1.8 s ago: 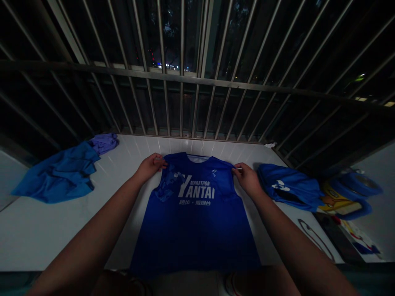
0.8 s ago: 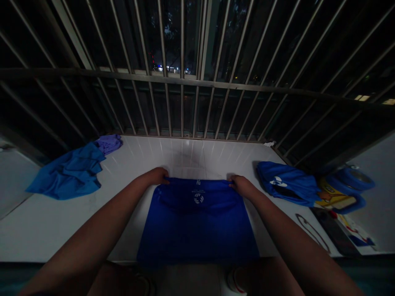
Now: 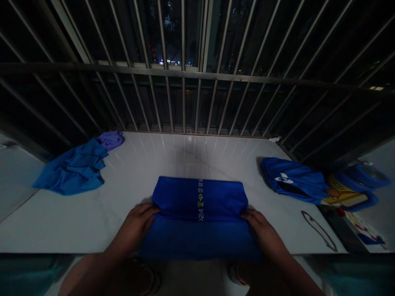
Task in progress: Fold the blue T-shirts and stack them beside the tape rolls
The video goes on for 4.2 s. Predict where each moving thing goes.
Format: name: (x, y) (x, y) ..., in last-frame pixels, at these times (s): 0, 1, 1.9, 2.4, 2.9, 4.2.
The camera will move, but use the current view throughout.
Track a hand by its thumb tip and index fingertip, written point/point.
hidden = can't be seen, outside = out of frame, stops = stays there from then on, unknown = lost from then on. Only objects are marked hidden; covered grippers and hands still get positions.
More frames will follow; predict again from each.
dark blue Yantai Marathon shirt: (199, 215) (199, 220) (212, 207) (206, 205) (192, 221) (213, 224)
left hand: (154, 215)/(162, 212) (128, 261)/(152, 250) (150, 200)/(147, 201) (152, 200)/(148, 205) (151, 201)/(148, 206) (182, 234)/(189, 225)
right hand: (250, 222)/(240, 216) (266, 258)/(248, 247) (256, 203)/(260, 207) (183, 209)/(179, 203) (215, 246)/(203, 245) (236, 215)/(237, 214)

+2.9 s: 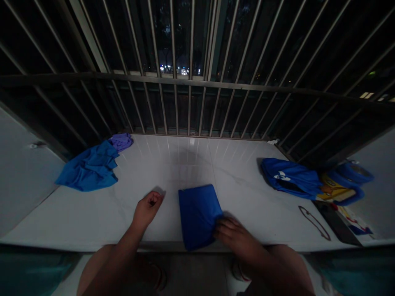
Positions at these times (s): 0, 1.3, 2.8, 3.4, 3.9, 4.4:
dark blue Yantai Marathon shirt: (200, 215) (218, 218) (287, 159) (296, 173) stops
light blue T-shirt: (91, 169) (91, 169) (91, 169) (91, 169) (90, 166) (140, 176)
left hand: (163, 196)/(160, 201) (192, 226)/(198, 218) (179, 203)/(177, 196) (177, 202)/(178, 197) (134, 179)/(124, 172) (186, 217)/(182, 196)
right hand: (221, 236)/(211, 235) (240, 209)/(241, 208) (296, 143)/(298, 145) (240, 201)/(241, 191) (236, 206)/(239, 196) (237, 206)/(239, 197)

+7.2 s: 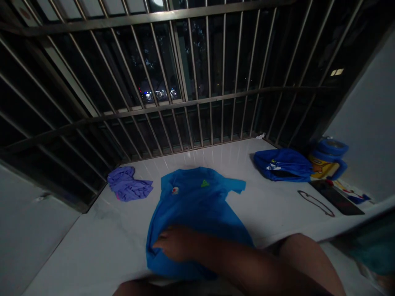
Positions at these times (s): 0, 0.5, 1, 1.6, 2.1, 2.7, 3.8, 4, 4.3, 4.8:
light blue T-shirt: (197, 215) (199, 222) (205, 224) (210, 216) (205, 218) (205, 217) (201, 211) (202, 215) (202, 223) (200, 220)
right hand: (167, 248)/(155, 252) (226, 217)/(224, 204) (244, 197)/(248, 193) (244, 204)/(239, 202) (244, 217)/(238, 212) (234, 216)/(235, 212) (249, 205)/(245, 202) (248, 205)/(246, 202) (247, 205)/(246, 203) (240, 206)/(239, 203)

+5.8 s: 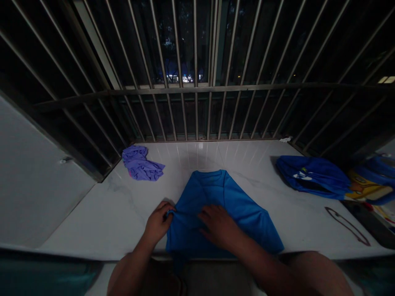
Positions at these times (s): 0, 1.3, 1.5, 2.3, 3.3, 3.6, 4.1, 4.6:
light blue T-shirt: (213, 214) (218, 219) (218, 223) (219, 222) (220, 215) (221, 212) (222, 223) (217, 224)
left hand: (170, 214)/(176, 212) (190, 195)/(193, 194) (183, 228)/(193, 225) (189, 201)/(186, 201) (194, 172)/(191, 170) (193, 167)/(191, 167) (178, 218)/(181, 216) (157, 236)/(158, 229)
right hand: (203, 229)/(197, 217) (236, 194)/(233, 192) (249, 233)/(240, 229) (237, 199)/(235, 195) (238, 173)/(238, 166) (241, 167)/(239, 166) (262, 232)/(251, 225) (255, 233)/(248, 217)

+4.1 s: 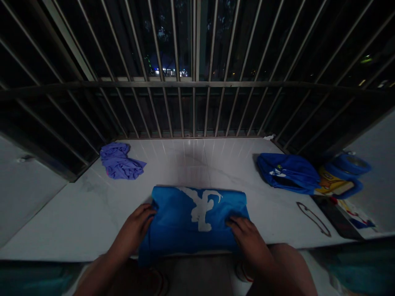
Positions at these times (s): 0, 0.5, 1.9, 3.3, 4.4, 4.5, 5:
light blue T-shirt: (197, 220) (195, 219) (199, 199) (203, 181) (202, 202) (195, 203) (187, 204)
left hand: (152, 217)/(157, 215) (130, 236)/(133, 229) (164, 171)/(162, 172) (160, 198)/(161, 196) (160, 180)/(164, 183) (160, 177)/(166, 182) (166, 190)/(166, 189)
right hand: (237, 228)/(226, 221) (231, 228)/(225, 214) (226, 171)/(224, 169) (253, 189)/(244, 185) (238, 179)/(239, 182) (217, 180)/(219, 178) (155, 234)/(159, 218)

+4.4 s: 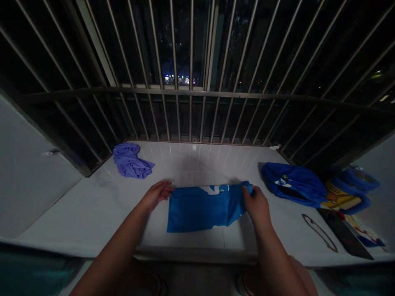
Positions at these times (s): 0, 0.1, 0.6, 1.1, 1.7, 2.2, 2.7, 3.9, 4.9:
light blue T-shirt: (207, 206) (200, 207) (192, 207) (201, 212) (236, 205) (276, 196) (298, 174) stops
purple shirt: (131, 161) (131, 161) (131, 161) (131, 161) (131, 161) (131, 161) (131, 161) (190, 210) (228, 212)
left hand: (169, 181)/(172, 184) (169, 178)/(174, 183) (173, 191)/(172, 190) (178, 236)/(183, 231) (226, 287)/(228, 292) (196, 217)/(195, 223) (195, 218)/(196, 224) (215, 271)/(217, 247) (163, 162)/(165, 160)
right hand: (243, 186)/(244, 188) (223, 184)/(224, 183) (161, 232)/(165, 218) (233, 233)/(227, 229) unknown

